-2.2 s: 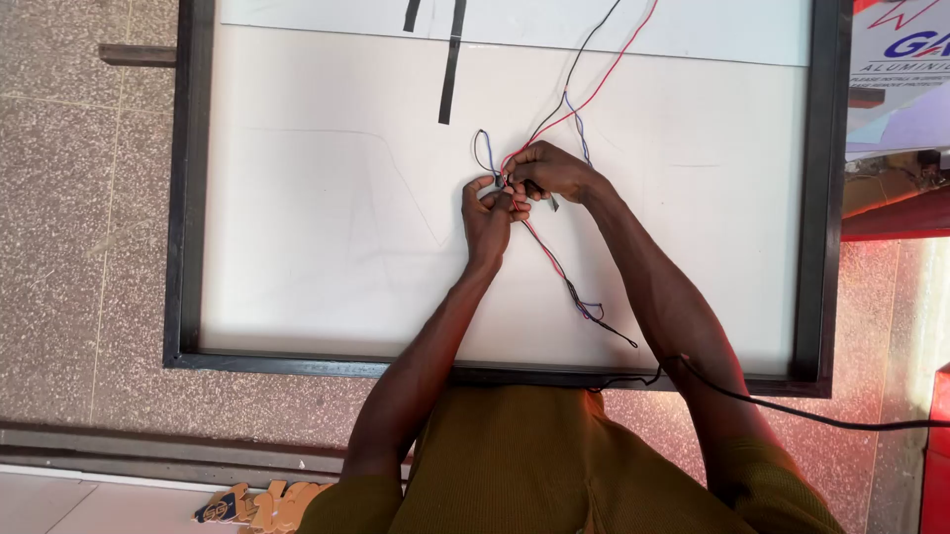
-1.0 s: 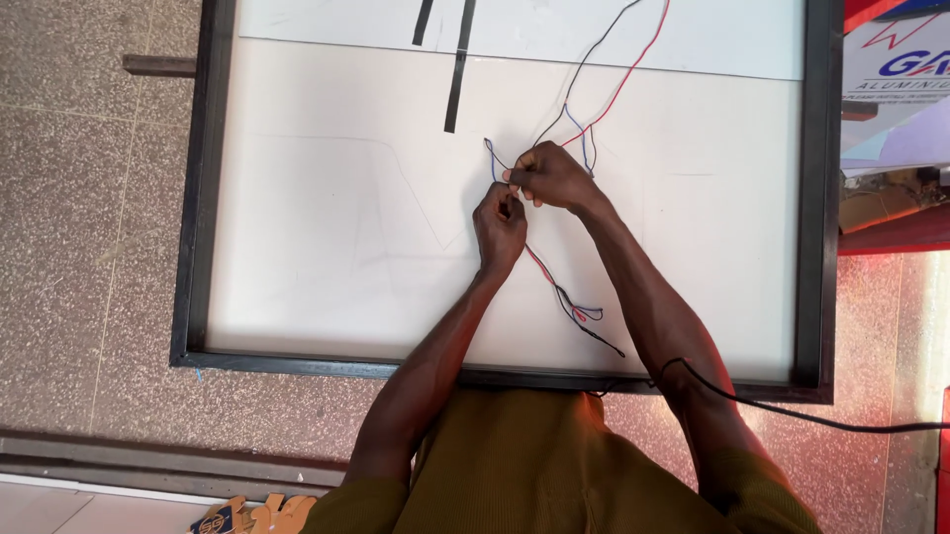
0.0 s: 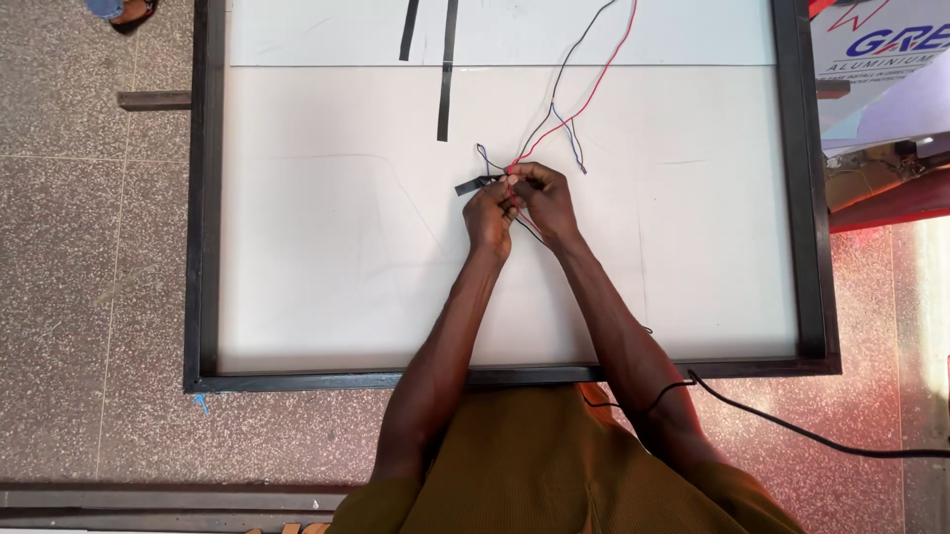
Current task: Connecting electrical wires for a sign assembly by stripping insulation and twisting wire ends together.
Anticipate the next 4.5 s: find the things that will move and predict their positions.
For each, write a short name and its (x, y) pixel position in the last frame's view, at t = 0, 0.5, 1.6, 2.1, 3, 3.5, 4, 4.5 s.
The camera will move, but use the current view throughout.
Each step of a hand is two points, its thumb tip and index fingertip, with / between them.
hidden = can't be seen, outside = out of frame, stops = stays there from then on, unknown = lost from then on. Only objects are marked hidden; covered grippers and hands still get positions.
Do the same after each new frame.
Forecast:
left hand: (507, 178)/(508, 182) (509, 186)/(510, 188) (496, 228)/(500, 215) (342, 261)/(357, 251) (119, 202)/(145, 200) (242, 186)/(256, 192) (425, 175)/(437, 177) (516, 156)/(530, 171)
right hand: (508, 180)/(505, 171) (506, 193)/(500, 192) (500, 238)/(506, 205) (347, 266)/(355, 235) (30, 195)/(45, 187) (183, 172)/(188, 160) (420, 192)/(436, 181) (523, 198)/(524, 200)

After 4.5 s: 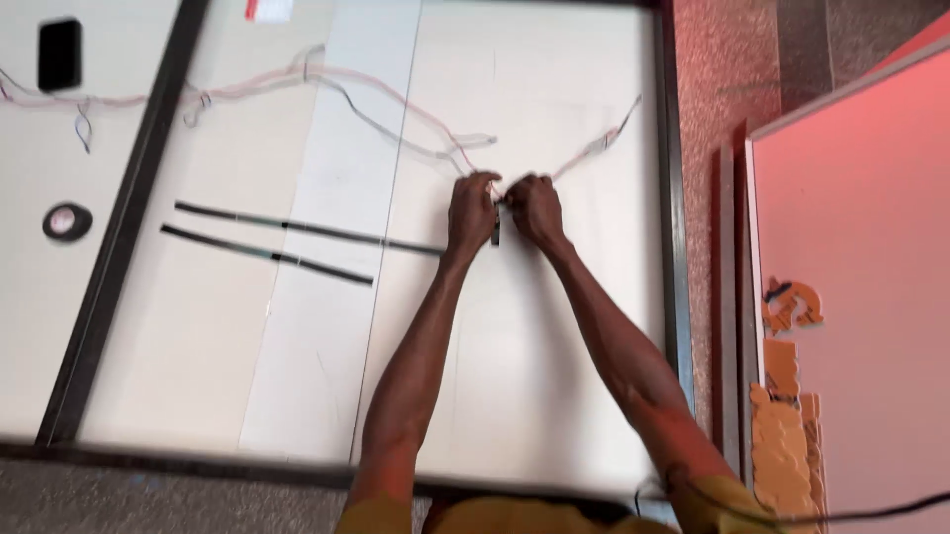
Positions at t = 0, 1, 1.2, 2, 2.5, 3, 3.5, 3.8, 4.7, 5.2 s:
short black electrical tape strip: (496, 227) (493, 228) (494, 228) (498, 221) (500, 198) (511, 199) (500, 214) stops
left hand: (484, 189)/(501, 177) (492, 203)/(492, 199) (496, 212)/(492, 206) (498, 202)/(497, 200) (496, 209)/(499, 208) (498, 212)/(504, 217) (498, 204)/(504, 214) (507, 205)/(515, 207) (491, 192)/(497, 202) (505, 205)/(507, 199)
right hand: (509, 199)/(509, 199) (506, 201)/(503, 205) (509, 204)/(510, 205) (499, 198)/(496, 201) (501, 194)/(495, 175) (513, 194)/(519, 172) (505, 225)/(499, 204) (507, 228)/(497, 201) (495, 270)/(479, 254) (515, 203)/(505, 187)

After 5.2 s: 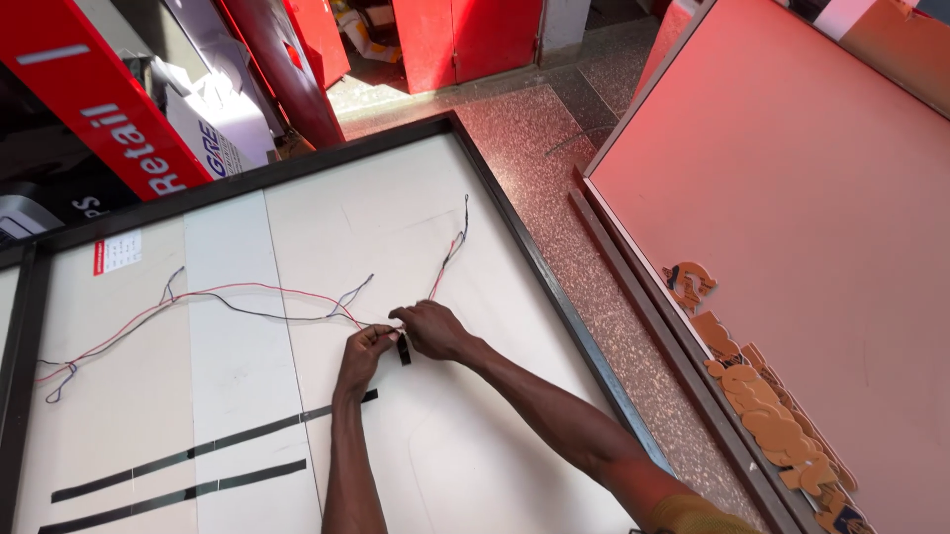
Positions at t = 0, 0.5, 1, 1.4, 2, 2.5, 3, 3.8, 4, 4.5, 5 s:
red, black and blue wire harness: (395, 329) (392, 326) (392, 319) (394, 317) (395, 315) (391, 314) (387, 314) (397, 312) (401, 324) (398, 317) (404, 308)
short black electrical tape strip: (402, 347) (402, 335) (397, 315) (398, 303) (398, 314) (395, 331) (392, 307) (401, 308) (406, 328) (413, 330) (409, 307)
left hand: (400, 334)/(400, 327) (399, 325)/(395, 316) (392, 317)/(380, 314) (395, 323)/(395, 314) (387, 307)/(399, 310) (399, 315)/(398, 308) (393, 314)/(387, 309) (397, 307)/(396, 304) (410, 340)/(409, 331) (393, 319)/(397, 300) (410, 297)/(412, 297)
right hand: (408, 328)/(393, 318) (405, 322)/(411, 328) (396, 318)/(402, 322) (394, 308)/(393, 309) (401, 320)/(397, 313) (415, 361)/(403, 363) (407, 313)/(400, 308) (406, 303)/(402, 305) (412, 314)/(408, 322) (410, 318)/(407, 314) (401, 313)/(405, 306)

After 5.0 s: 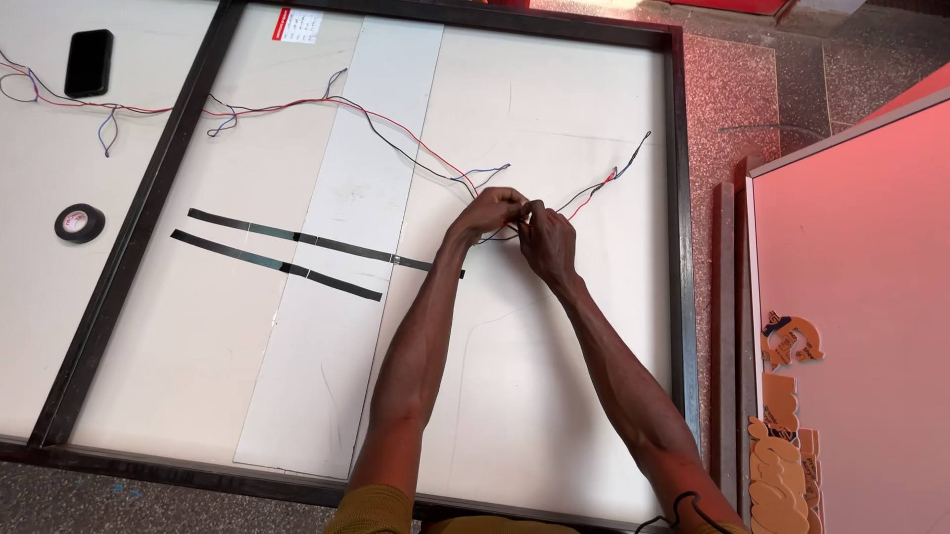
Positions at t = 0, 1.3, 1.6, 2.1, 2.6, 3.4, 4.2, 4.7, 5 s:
short black electrical tape strip: (527, 215) (527, 214) (524, 203) (518, 213) (533, 237) (528, 195) (508, 210) (525, 228) (521, 223)
left hand: (532, 206)/(532, 208) (532, 193)/(526, 231) (529, 200)/(524, 203) (537, 228)/(527, 217) (518, 256)/(530, 247) (522, 204)/(505, 179) (517, 221)/(510, 188) (500, 245)/(508, 218) (519, 221)/(517, 222)

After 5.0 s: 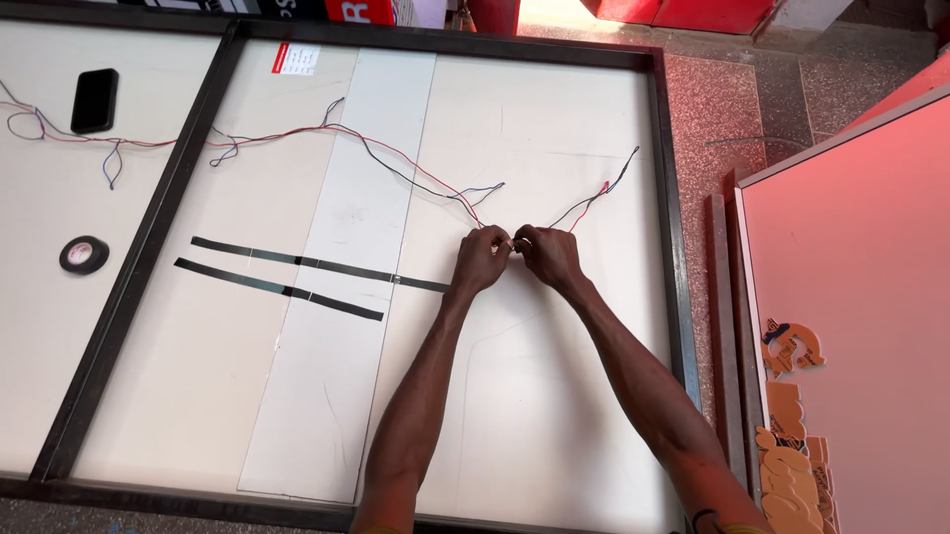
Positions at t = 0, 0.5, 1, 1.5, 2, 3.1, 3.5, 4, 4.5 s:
left hand: (512, 242)/(511, 243) (517, 230)/(515, 225) (511, 222)/(505, 231) (501, 245)/(505, 243) (497, 242)/(506, 244) (501, 237)/(500, 227) (502, 241)/(502, 234) (500, 233)/(510, 239) (512, 241)/(513, 235)
right hand: (516, 243)/(519, 240) (518, 236)/(522, 229) (522, 240)/(527, 232) (504, 233)/(505, 234) (506, 246)/(504, 242) (509, 205)/(512, 248) (507, 223)/(515, 210) (511, 251)/(504, 244) (521, 252)/(515, 235)

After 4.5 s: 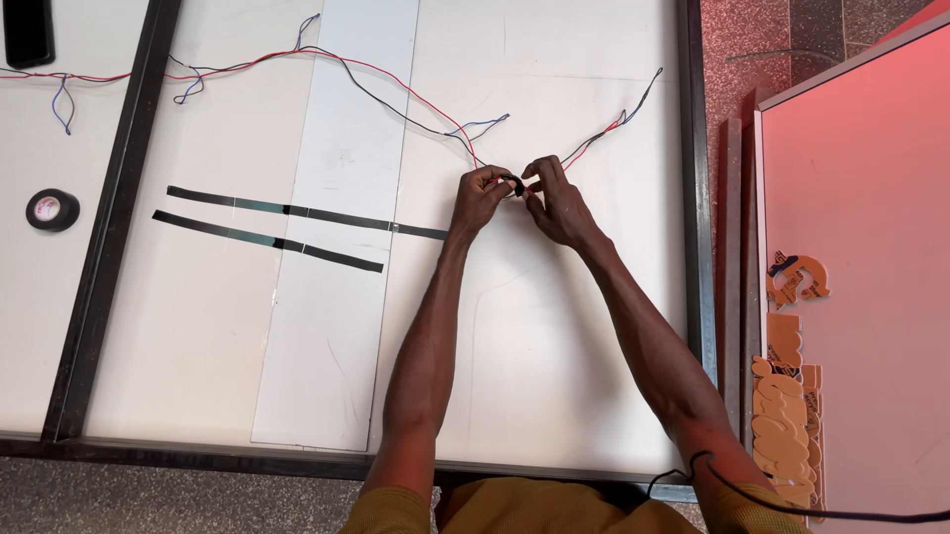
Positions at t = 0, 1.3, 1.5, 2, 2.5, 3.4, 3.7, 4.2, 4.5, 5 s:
red, black and blue wire harness: (512, 182) (513, 181) (510, 181) (511, 175) (506, 170) (509, 179) (496, 179) (501, 177) (502, 177) (484, 180)
short black electrical tape strip: (517, 184) (517, 181) (513, 182) (515, 173) (510, 168) (513, 179) (501, 179) (507, 176) (509, 173) (492, 172)
left hand: (519, 183)/(520, 176) (508, 177)/(517, 182) (511, 172)/(518, 180) (519, 174)/(519, 163) (512, 168)/(511, 164) (511, 178)/(511, 172) (505, 181)/(512, 169) (498, 175)/(497, 169) (495, 176)/(498, 169) (360, 252)/(354, 240)
right hand: (530, 196)/(524, 178) (518, 179)/(523, 178) (513, 192)/(515, 192) (529, 191)/(523, 178) (511, 169)/(504, 163) (518, 179)/(517, 158) (506, 179)/(505, 175) (511, 177)/(507, 178) (516, 172)/(525, 176) (418, 242)/(406, 231)

